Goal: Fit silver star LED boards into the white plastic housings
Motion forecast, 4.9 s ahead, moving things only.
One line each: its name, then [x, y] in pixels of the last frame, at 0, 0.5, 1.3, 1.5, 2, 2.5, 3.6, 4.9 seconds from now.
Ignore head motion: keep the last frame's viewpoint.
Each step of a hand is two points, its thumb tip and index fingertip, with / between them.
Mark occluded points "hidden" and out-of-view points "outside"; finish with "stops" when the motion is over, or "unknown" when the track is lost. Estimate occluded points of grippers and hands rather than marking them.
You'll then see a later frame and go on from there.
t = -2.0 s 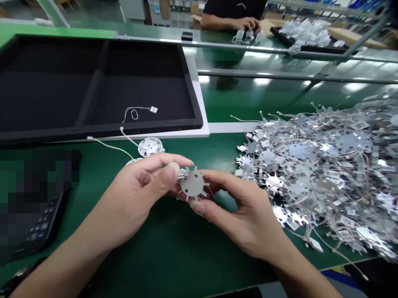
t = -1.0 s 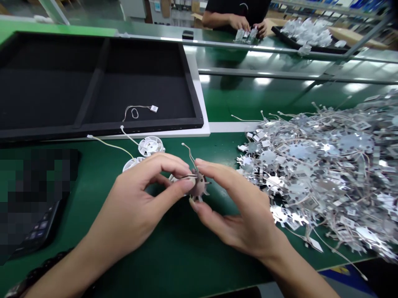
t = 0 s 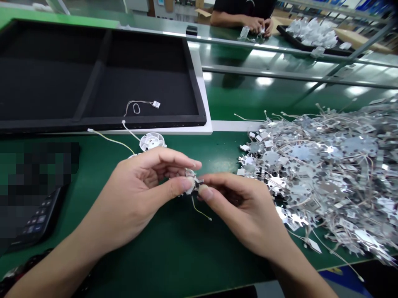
white round plastic housing: hidden hidden [184, 182] [184, 182] [183, 181] [183, 187] stops
silver star LED board: [192, 182] [191, 176] [184, 180] [184, 181] [183, 179] [184, 186] stops
left hand: [193, 178]/[199, 168] [196, 175]/[199, 172] [189, 172]/[194, 170] [188, 171]/[192, 170] [189, 169]/[189, 170] [192, 177]/[187, 178] [194, 186]/[193, 176] [196, 200]/[196, 178]
right hand: [200, 189]/[191, 191] [204, 180]/[194, 182] [195, 194]/[189, 188] [194, 192]/[188, 190] [193, 191]/[188, 196] [195, 198]/[192, 203] [204, 202]/[206, 214] [204, 190]/[201, 194]

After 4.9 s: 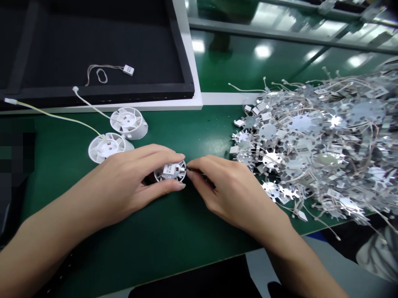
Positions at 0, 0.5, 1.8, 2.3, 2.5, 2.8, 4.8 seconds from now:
white round plastic housing: [170, 172] [171, 168] [170, 170] [170, 170] [169, 167] [176, 152] outside
silver star LED board: [171, 171] [172, 166] [170, 168] [170, 168] [169, 165] [177, 151] outside
left hand: [182, 183]/[183, 160] [182, 179]/[179, 153] unknown
right hand: [192, 172]/[189, 176] [194, 169]/[191, 171] [200, 159]/[194, 168] [179, 175]/[181, 149] [168, 187]/[167, 150] [180, 162]/[169, 138] outside

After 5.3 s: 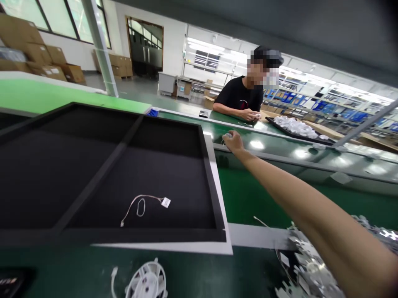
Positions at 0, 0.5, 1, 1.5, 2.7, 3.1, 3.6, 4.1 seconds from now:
white round plastic housing: [227, 138] [367, 253] stops
white round plastic housing: [148, 282] [148, 282] outside outside outside outside hidden hidden
silver star LED board: [227, 137] [261, 169] [261, 169] [261, 169] hidden hidden hidden hidden
right hand: [216, 133]/[219, 129] outside/[133, 260] outside outside outside outside unknown

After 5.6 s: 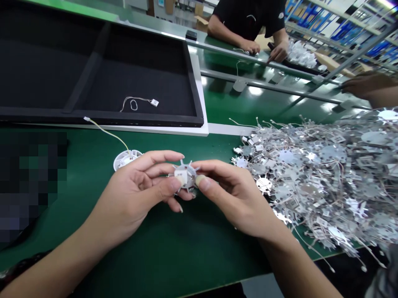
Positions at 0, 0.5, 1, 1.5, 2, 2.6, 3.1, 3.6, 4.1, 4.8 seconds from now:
white round plastic housing: [182, 187] [182, 187] [182, 187] [182, 187] [182, 187] [180, 187] [180, 186] [182, 186] [182, 186] [192, 201]
silver star LED board: [185, 176] [186, 182] [185, 187] [203, 163] [184, 184] [181, 185] stops
left hand: [188, 174]/[185, 160] [190, 182]/[190, 173] [188, 188]/[190, 181] [183, 179]/[178, 153] [191, 199]/[187, 163] [190, 196]/[186, 178] [189, 194]/[188, 175] [190, 191]/[187, 181] [189, 194]/[187, 178] [184, 202]/[192, 177]
right hand: [193, 181]/[184, 169] [194, 188]/[193, 200] [196, 178]/[194, 194] [208, 164]/[204, 174] [194, 178]/[194, 193] [192, 182]/[193, 189] [195, 184]/[192, 185] [207, 185]/[201, 195] [204, 184]/[203, 197] [193, 200]/[185, 182]

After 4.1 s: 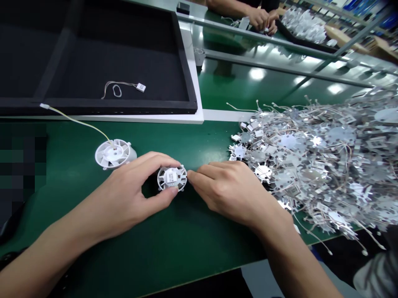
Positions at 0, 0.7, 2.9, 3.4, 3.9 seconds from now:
white round plastic housing: [172, 178] [177, 196] [167, 180] [172, 172] [183, 137]
silver star LED board: [172, 176] [166, 180] [165, 178] [172, 171] [183, 133]
left hand: [180, 186]/[179, 170] [173, 196]/[180, 168] [164, 193]/[177, 179] unknown
right hand: [198, 175]/[197, 188] [184, 193]/[173, 174] [196, 174]/[196, 182] [184, 180]/[187, 176] [188, 148]/[184, 148]

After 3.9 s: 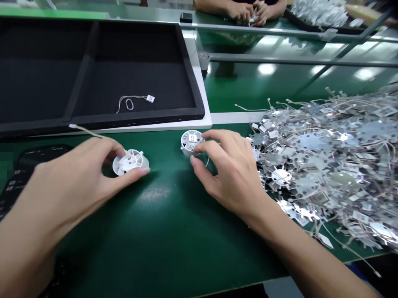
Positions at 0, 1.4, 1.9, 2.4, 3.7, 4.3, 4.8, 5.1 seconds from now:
white round plastic housing: [131, 164] hidden [176, 198] [165, 201] [167, 196] stops
silver star LED board: hidden hidden hidden [206, 176] [176, 176] stops
right hand: [198, 155]/[194, 154] [270, 144]/[272, 150] unknown

